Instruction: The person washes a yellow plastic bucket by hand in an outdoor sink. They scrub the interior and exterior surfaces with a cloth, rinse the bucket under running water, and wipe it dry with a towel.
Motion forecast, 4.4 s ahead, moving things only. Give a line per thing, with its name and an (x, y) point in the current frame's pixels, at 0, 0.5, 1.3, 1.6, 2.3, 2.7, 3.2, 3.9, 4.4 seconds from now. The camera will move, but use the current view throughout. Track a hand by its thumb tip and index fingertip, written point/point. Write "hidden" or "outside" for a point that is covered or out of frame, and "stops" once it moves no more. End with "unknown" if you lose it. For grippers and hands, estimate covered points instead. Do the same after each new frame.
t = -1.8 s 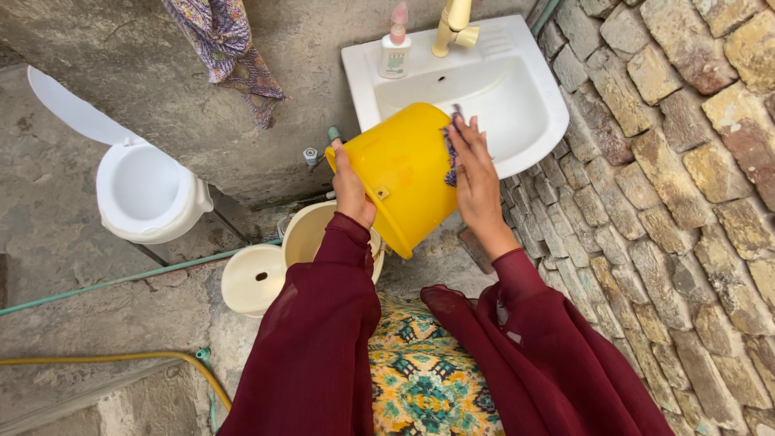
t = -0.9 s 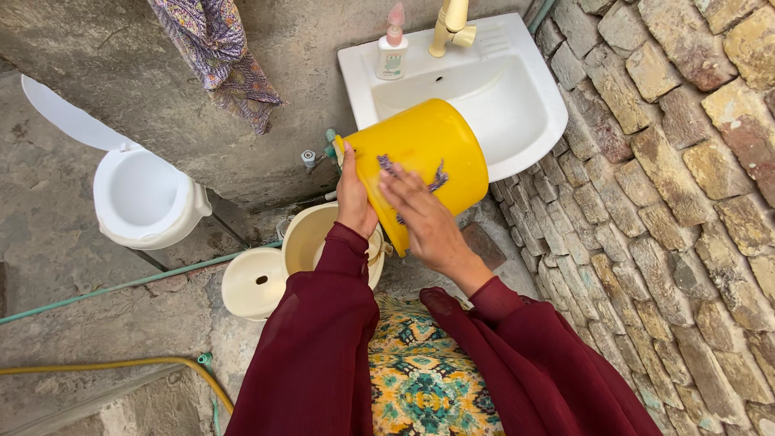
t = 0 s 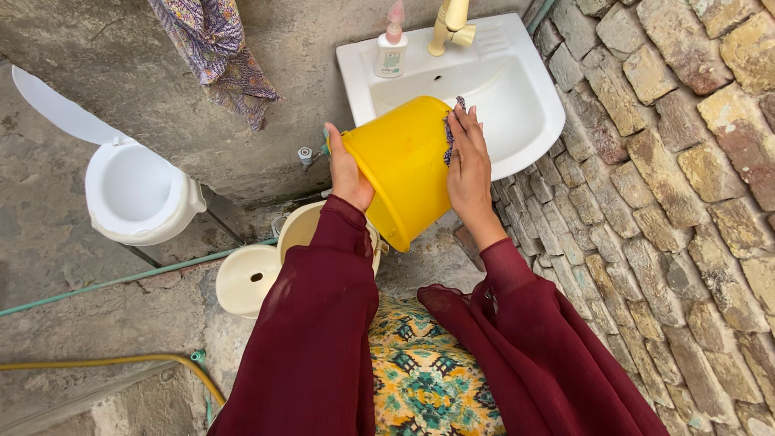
yellow plastic bucket: (403, 170) (406, 163) (404, 163) (408, 161) (405, 171) (408, 168) (419, 154) (411, 153) (410, 153)
small purple patterned cloth: (454, 133) (406, 155) (412, 150) (433, 145) (454, 128) (439, 148) (419, 147) (407, 170) (411, 177)
left hand: (332, 123)/(373, 119) (365, 137)/(396, 149) (333, 132)/(364, 130) (339, 132)/(370, 128) (348, 149)/(377, 139) (336, 152)/(366, 141) (396, 158)/(406, 146) (343, 148)/(365, 138) (341, 143)/(360, 137)
right hand: (459, 147)/(450, 115) (404, 175)/(385, 141) (415, 172)/(387, 140) (425, 166)/(407, 132) (457, 146)/(443, 114) (442, 168)/(419, 137) (416, 169)/(399, 134) (415, 198)/(387, 168) (411, 214)/(388, 186)

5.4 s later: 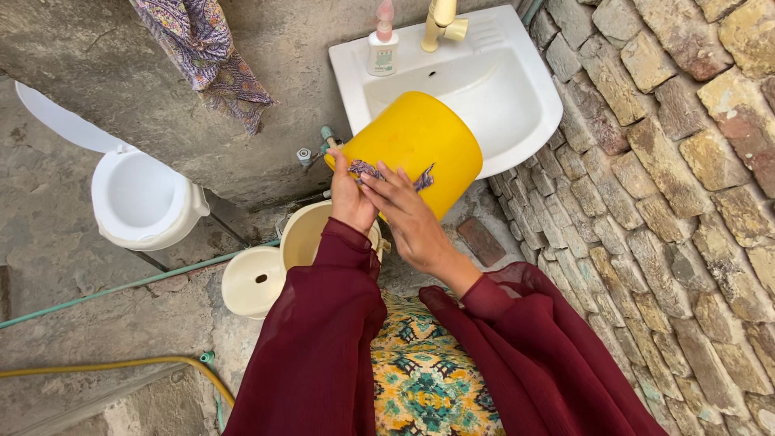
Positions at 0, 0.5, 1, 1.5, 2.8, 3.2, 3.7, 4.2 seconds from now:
yellow plastic bucket: (411, 160) (407, 156) (430, 162) (428, 157) (425, 159) (407, 172) (425, 162) (409, 172)
small purple patterned cloth: (387, 177) (410, 180) (412, 154) (425, 127) (468, 106) (464, 131) (422, 154) (439, 158)
left hand: (330, 148)/(372, 138) (335, 156)/(369, 140) (379, 159)/(406, 149) (426, 211)/(424, 195) (416, 202)/(410, 179) (361, 157)/(383, 147) (382, 155)/(407, 144) (362, 159)/(398, 151)
right hand: (398, 211)/(371, 183) (410, 215)/(386, 185) (419, 182)/(399, 152) (433, 159)/(409, 125) (457, 147)/(438, 112) (454, 157)/(444, 126) (414, 178)/(402, 144) (438, 179)/(428, 148)

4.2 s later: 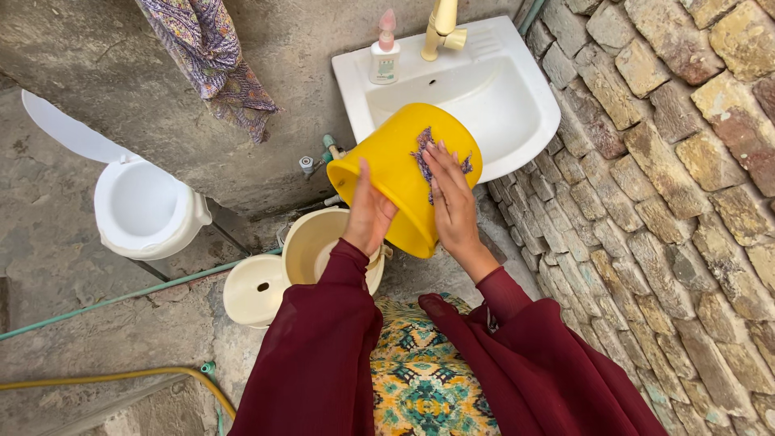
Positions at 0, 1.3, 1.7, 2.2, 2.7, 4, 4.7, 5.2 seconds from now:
yellow plastic bucket: (407, 176) (420, 192) (421, 187) (413, 174) (414, 173) (416, 171) (407, 177) (428, 188)
small purple patterned cloth: (436, 160) (473, 147) (408, 169) (399, 189) (393, 175) (386, 175) (423, 194) (447, 176)
left hand: (360, 164)/(396, 155) (349, 171)/(393, 158) (345, 176)/(392, 155) (341, 172)/(379, 154) (336, 162)/(380, 145) (337, 163)/(381, 161) (324, 168)/(373, 149) (360, 176)/(401, 152)
right hand: (436, 180)/(425, 151) (475, 169)/(470, 139) (420, 188)/(399, 160) (424, 212)/(397, 184) (382, 239)/(382, 185) (375, 224)/(375, 181) (429, 239)/(417, 200) (452, 203)/(445, 171)

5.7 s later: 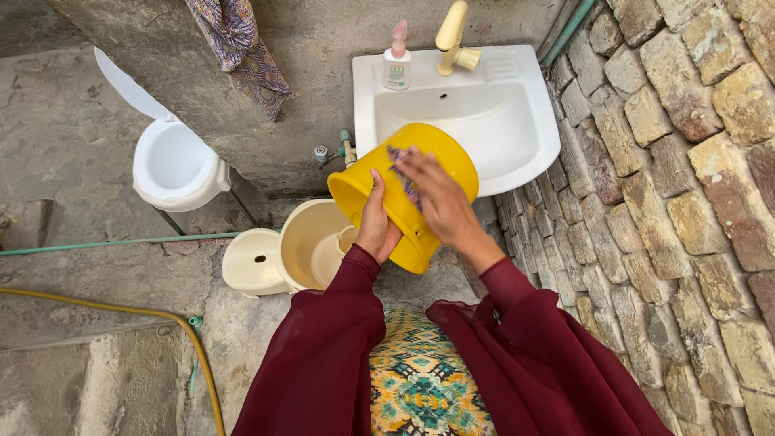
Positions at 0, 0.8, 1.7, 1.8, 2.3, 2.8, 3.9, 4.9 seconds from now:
yellow plastic bucket: (404, 194) (396, 186) (431, 200) (437, 192) (458, 191) (449, 198) (440, 192) (435, 158)
small purple patterned cloth: (406, 174) (458, 165) (453, 118) (437, 117) (428, 117) (465, 144) (442, 124) (428, 181)
left hand: (370, 174)/(402, 164) (345, 147)/(397, 132) (381, 171)/(384, 153) (382, 171)/(386, 150) (398, 175)/(405, 144) (400, 176)/(389, 151) (384, 173)/(389, 140) (377, 167)/(374, 126)
right hand: (429, 183)/(401, 159) (470, 165)/(458, 144) (448, 137)/(444, 105) (435, 144)/(430, 105) (423, 138)/(415, 127) (454, 133)/(471, 131) (435, 135)/(450, 124) (443, 177)/(444, 175)

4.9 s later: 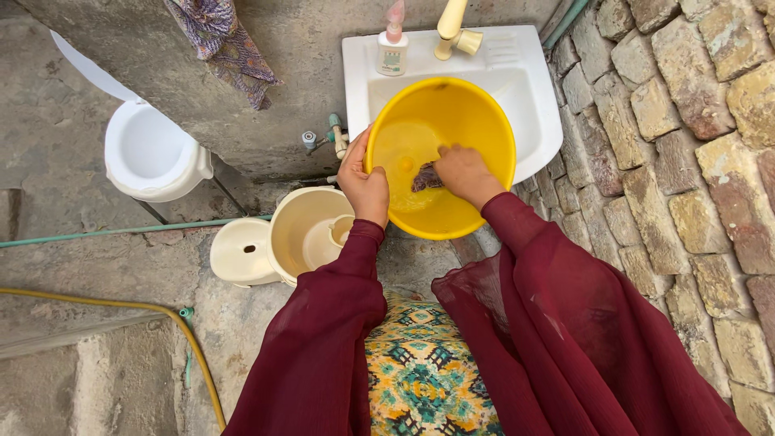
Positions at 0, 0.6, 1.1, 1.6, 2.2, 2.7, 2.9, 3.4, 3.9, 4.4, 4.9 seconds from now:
yellow plastic bucket: (440, 159) (438, 159) (440, 166) (432, 162) (433, 164) (433, 166) (432, 165) (436, 168) (436, 166) (437, 153) (425, 146)
small purple patterned cloth: (429, 177) (430, 129) (395, 138) (383, 189) (419, 138) (438, 144) (410, 190) (444, 177) (401, 122) (389, 122) (445, 179)
left hand: (377, 169)/(371, 125) (371, 169)/(368, 127) (370, 169)/(371, 127) (364, 168)/(362, 126) (365, 168)/(363, 129) (367, 170)/(364, 130) (365, 167)/(363, 127) (366, 170)/(365, 131) (376, 171)/(367, 137) (355, 139)/(370, 131) (359, 141)/(362, 103)
right hand: (444, 172)/(445, 170) (428, 158)/(431, 147) (396, 174)/(385, 154) (389, 197)/(381, 191) (418, 177)/(416, 151) (440, 174)/(446, 164) (410, 213)/(412, 209) (432, 208)/(433, 205) (392, 134)/(402, 117) (381, 138)/(388, 116) (445, 189)/(455, 183)

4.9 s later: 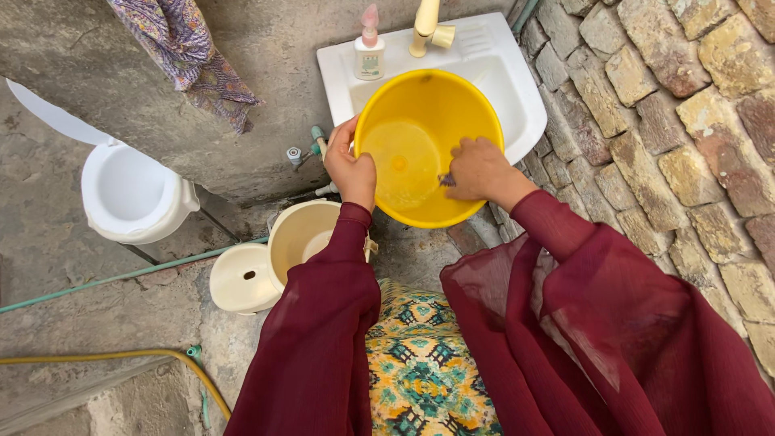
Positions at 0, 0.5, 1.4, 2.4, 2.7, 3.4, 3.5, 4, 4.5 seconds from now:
yellow plastic bucket: (427, 149) (431, 155) (433, 155) (403, 163) stops
small purple patterned cloth: (449, 178) (413, 215) (454, 177) (475, 124) (506, 83) (506, 59) hidden hidden hidden
left hand: (362, 153)/(360, 116) (370, 152)/(377, 111) (376, 138)/(387, 101) (343, 170)/(329, 138) (342, 181)/(331, 146) (347, 183)/(333, 148) stops
right hand: (451, 188)/(458, 180) (426, 220)/(401, 215) (458, 189)/(451, 176) (468, 110)/(476, 109) (498, 59)/(498, 45) (479, 36)/(484, 53) (489, 26)/(498, 62) (504, 36)/(506, 59) (517, 8)/(517, 42)

